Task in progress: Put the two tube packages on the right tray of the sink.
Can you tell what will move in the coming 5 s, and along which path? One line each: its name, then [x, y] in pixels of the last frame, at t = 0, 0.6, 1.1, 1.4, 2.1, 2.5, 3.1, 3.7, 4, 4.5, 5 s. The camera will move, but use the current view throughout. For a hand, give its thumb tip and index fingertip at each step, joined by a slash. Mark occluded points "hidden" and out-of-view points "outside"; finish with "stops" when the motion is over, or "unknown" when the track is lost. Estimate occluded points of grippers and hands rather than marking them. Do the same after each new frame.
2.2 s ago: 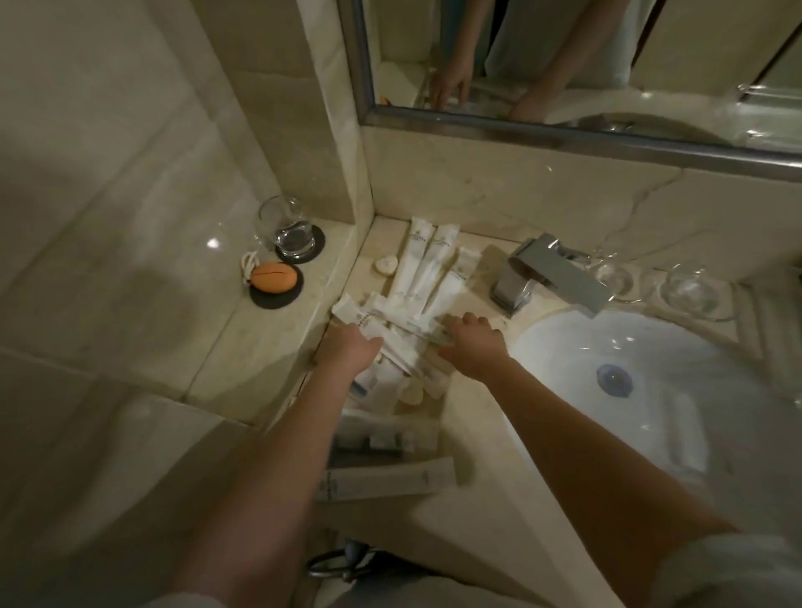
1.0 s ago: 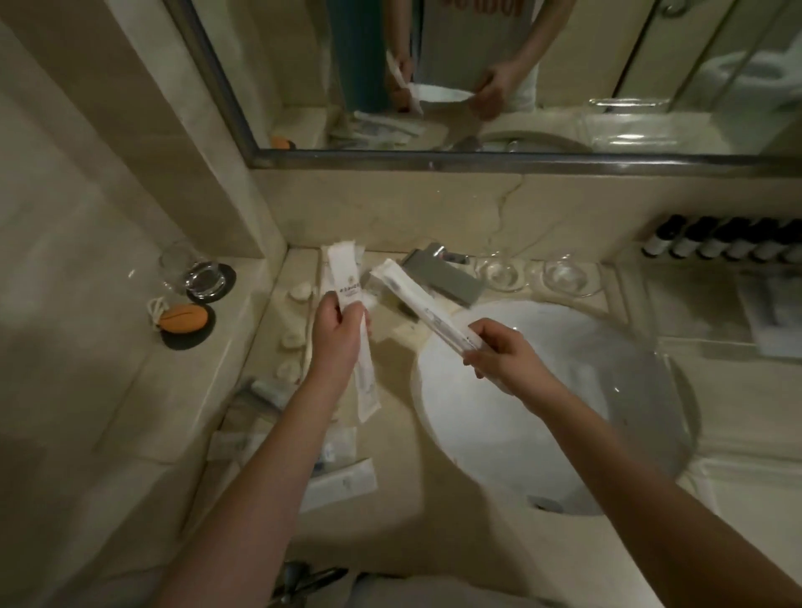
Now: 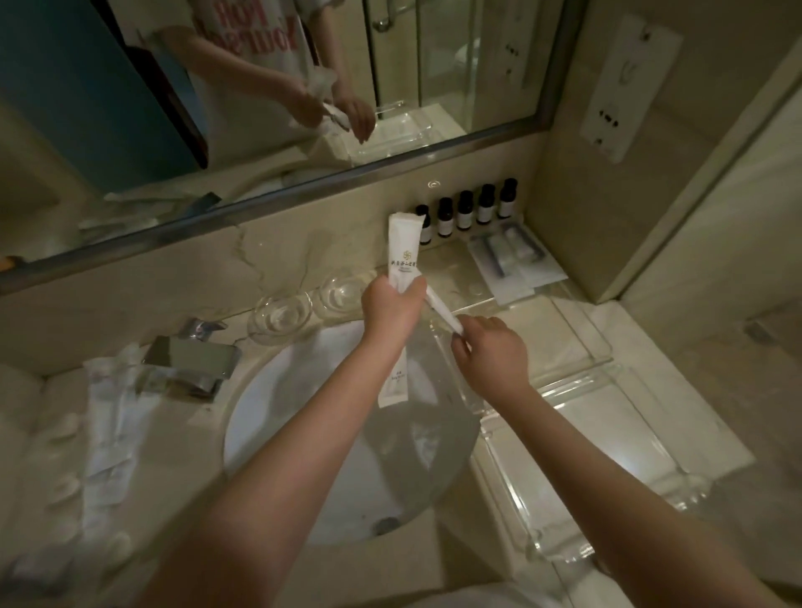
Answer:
long white toiletry packet: [399, 307] [409, 317] [404, 315] [403, 315] [407, 306] [469, 334] [516, 336] [507, 329] stops
long white toiletry packet: [444, 311] [516, 338] [506, 342] [505, 332] [503, 317] stops
left hand: [418, 277]/[417, 280] [431, 285]/[428, 298] [425, 291]/[422, 301] [424, 291]/[421, 301] [421, 277]/[433, 288] [506, 321]/[508, 334] [486, 360]/[483, 343] [458, 381]/[468, 367] [456, 382]/[466, 366] [440, 344]/[431, 321] [233, 439]/[220, 411]
right hand: [460, 336]/[461, 334] [505, 334]/[503, 341] [511, 336]/[516, 321] [498, 343]/[498, 328] [475, 330]/[475, 321] [518, 272]/[514, 280] [573, 320]/[571, 313] [543, 349]/[531, 332] [541, 350]/[531, 331] [495, 340]/[492, 309] [293, 435]/[287, 400]

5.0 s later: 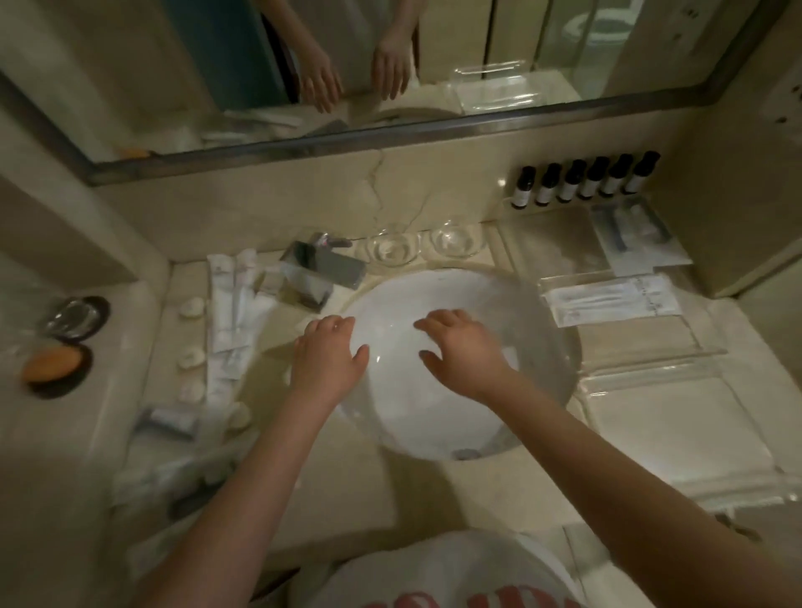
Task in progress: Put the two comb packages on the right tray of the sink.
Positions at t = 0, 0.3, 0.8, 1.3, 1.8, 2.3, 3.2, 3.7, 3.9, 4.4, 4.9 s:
frosted packet with dark razor and small tube: [194, 498] [194, 498] [194, 498] [163, 430] [73, 396] [94, 383] [458, 260] [523, 218] [527, 214] [521, 232] [533, 238]
frosted packet with dark razor and small tube: [172, 422] [172, 422] [172, 422] [172, 422] [172, 422] [184, 396] [544, 282] [581, 237] stops
left hand: [364, 341]/[350, 316] [239, 412]/[225, 397] [209, 479]/[205, 452] [175, 444]/[157, 456] [68, 409]/[61, 428] [94, 399]/[90, 418] [434, 280]/[424, 293] [492, 237]/[491, 245] [500, 230]/[495, 239] [499, 243]/[492, 252] [509, 243]/[510, 249]
right hand: [421, 348]/[416, 318] [308, 421]/[299, 395] [243, 455]/[247, 426] [210, 372]/[210, 379] [178, 434]/[186, 395] [196, 403]/[206, 402] [548, 311]/[560, 317] [586, 251]/[595, 242] [589, 253]/[601, 233] [566, 253]/[566, 233] [580, 226]/[592, 192]

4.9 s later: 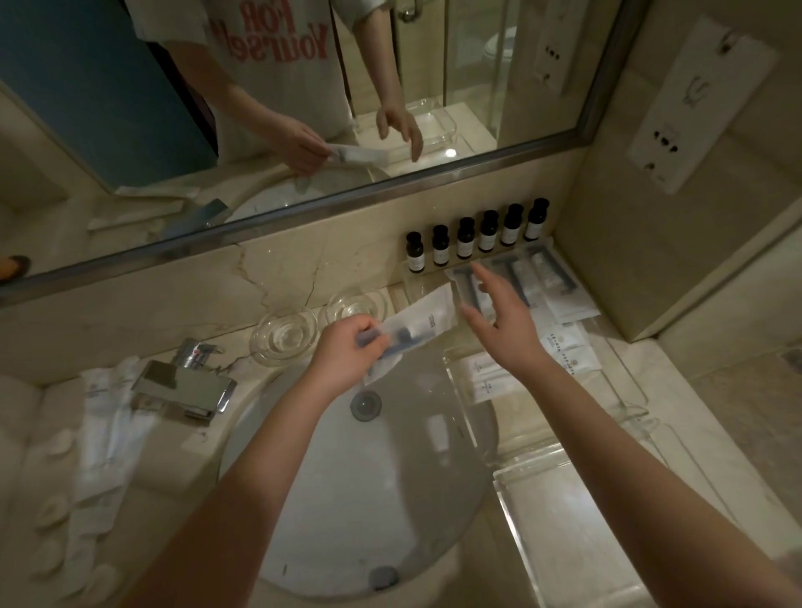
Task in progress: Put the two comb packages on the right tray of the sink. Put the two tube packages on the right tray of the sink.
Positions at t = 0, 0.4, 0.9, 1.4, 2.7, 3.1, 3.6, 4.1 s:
frosted packet with dark razor and small tube: [407, 330] [438, 319] [451, 316] [442, 304] [440, 306] [436, 316] stops
left hand: [385, 336]/[381, 348] [400, 287]/[377, 264] [449, 296]/[436, 301] [475, 338]/[447, 291] [457, 354]/[445, 305] [334, 413]/[321, 372] outside/[90, 569] outside
right hand: [461, 305]/[470, 264] [461, 318]/[468, 322] [524, 319]/[519, 307] [523, 314]/[516, 281] [486, 331]/[484, 293] [393, 408]/[395, 370] [174, 575]/[170, 530] outside

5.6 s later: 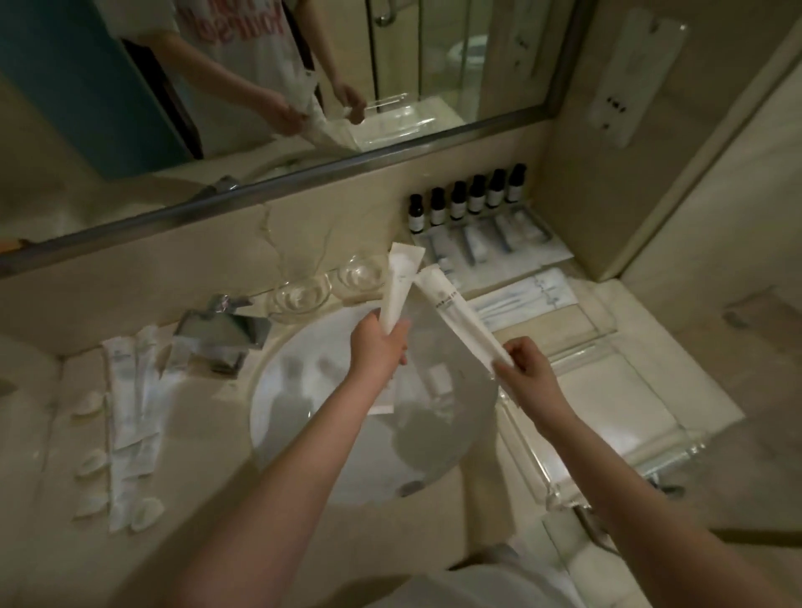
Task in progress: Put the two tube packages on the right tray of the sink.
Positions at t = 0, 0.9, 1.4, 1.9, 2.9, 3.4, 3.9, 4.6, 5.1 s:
long white toiletry packet: [391, 326] [447, 281] [420, 290] [426, 299] [501, 297] [515, 307] [545, 310] [530, 338] [525, 343]
long white toiletry packet: [466, 323] [563, 307] [528, 322] [527, 328] [524, 321] stops
left hand: [408, 318]/[400, 322] [468, 267]/[458, 268] [437, 280]/[432, 280] [444, 290]/[439, 293] [455, 296]/[453, 295] [521, 251]/[518, 259] [517, 332]/[521, 336] [501, 349]/[495, 347] [506, 355]/[503, 328]
right hand: [497, 366]/[503, 362] [565, 304]/[554, 317] [528, 334]/[536, 332] [539, 331]/[527, 327] [560, 288]/[562, 288] [517, 301]/[512, 300] [557, 293]/[558, 298] [566, 333]/[561, 332] [551, 337]/[542, 315]

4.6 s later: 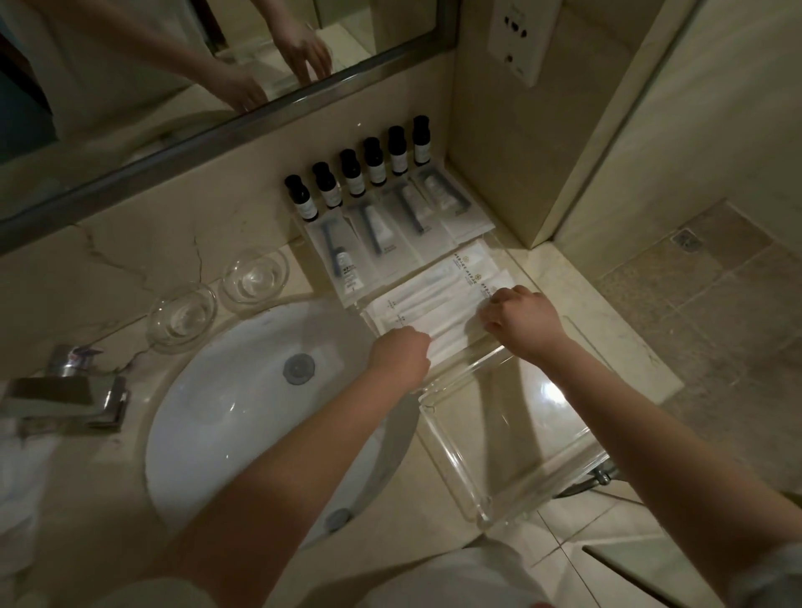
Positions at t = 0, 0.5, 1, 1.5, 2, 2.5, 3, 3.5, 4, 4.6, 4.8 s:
long white toiletry packet: [7, 448] [7, 448] [7, 448] [7, 448] [7, 448] [7, 448] [7, 448] [7, 448] [4, 444] outside outside
left hand: [420, 353]/[416, 347] [427, 358]/[423, 324] [413, 357]/[422, 335] [416, 365]/[434, 338] [418, 354]/[430, 335] [267, 395]/[260, 372] [5, 566]/outside outside outside outside outside
right hand: [493, 322]/[489, 320] [476, 328]/[467, 301] [478, 324]/[469, 304] [486, 321]/[483, 308] [483, 316]/[480, 283] [339, 376]/[327, 337] [101, 516]/[74, 480] outside [0, 473]/[34, 443] outside outside/[2, 498]

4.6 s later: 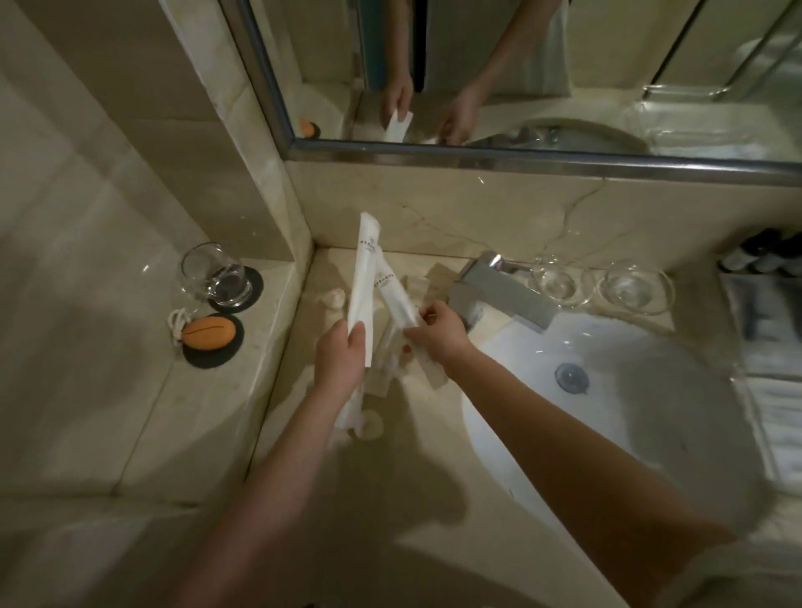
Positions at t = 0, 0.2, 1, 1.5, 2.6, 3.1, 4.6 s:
long white toiletry packet: [363, 290] [400, 307] outside outside outside outside outside
long white toiletry packet: [409, 317] [451, 345] outside outside outside stops
left hand: [356, 320]/[359, 333] [394, 346]/[395, 367] [755, 437]/[748, 466] outside outside outside [552, 436]/[529, 413]
right hand: [403, 325]/[413, 317] [449, 360]/[448, 343] outside outside outside outside [633, 452]/[636, 408]

